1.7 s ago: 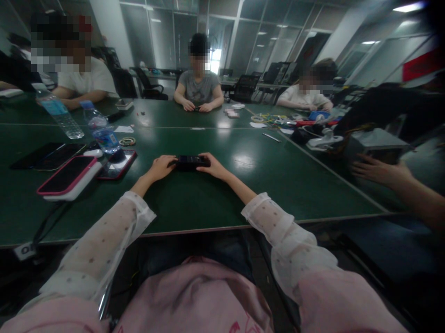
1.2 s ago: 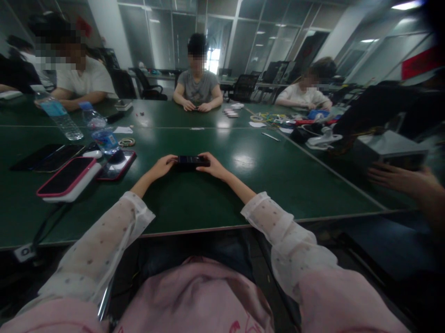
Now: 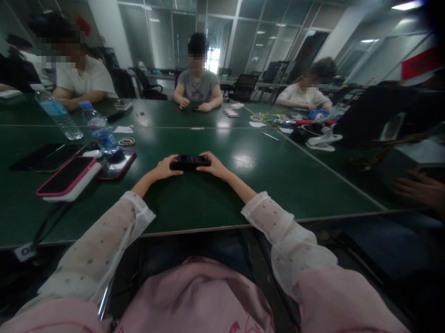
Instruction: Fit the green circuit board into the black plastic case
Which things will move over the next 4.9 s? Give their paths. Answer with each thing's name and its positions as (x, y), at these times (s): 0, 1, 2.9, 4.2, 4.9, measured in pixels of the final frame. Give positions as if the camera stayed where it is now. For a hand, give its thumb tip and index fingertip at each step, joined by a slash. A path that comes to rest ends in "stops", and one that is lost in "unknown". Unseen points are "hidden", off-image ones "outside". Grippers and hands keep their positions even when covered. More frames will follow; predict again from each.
black plastic case: (193, 162) (218, 148) stops
right hand: (199, 169)/(200, 156) (218, 154)/(228, 148) (217, 157)/(224, 149) stops

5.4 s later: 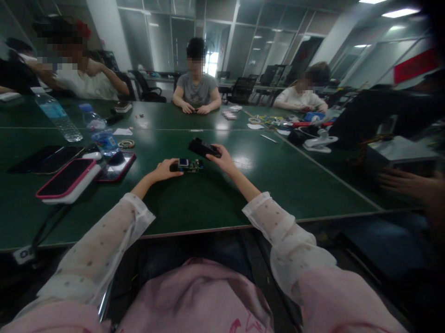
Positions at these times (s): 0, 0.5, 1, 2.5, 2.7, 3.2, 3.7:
black plastic case: (204, 149) (194, 156) (190, 164) (192, 165) (194, 162) (207, 147) (220, 148)
right hand: (207, 155)/(210, 146) (198, 165)/(199, 152) (196, 172)/(195, 158) (197, 173)/(196, 159) (198, 171)/(198, 157) (209, 154)/(214, 145) (221, 155)/(228, 146)

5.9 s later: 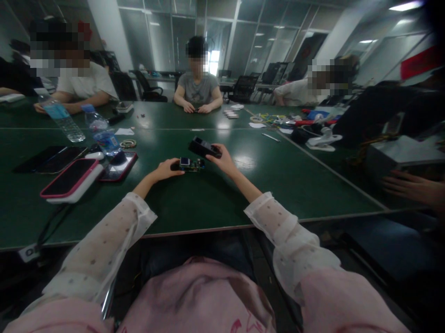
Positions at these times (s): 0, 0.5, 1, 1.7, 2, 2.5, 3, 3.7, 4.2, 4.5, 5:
black plastic case: (204, 149) (195, 156) (196, 157) (196, 158) (196, 160) (193, 164) stops
right hand: (207, 157)/(212, 146) (200, 165)/(202, 151) (201, 165)/(202, 152) (201, 166)/(201, 153) (200, 168)/(201, 154) (200, 173)/(199, 159) stops

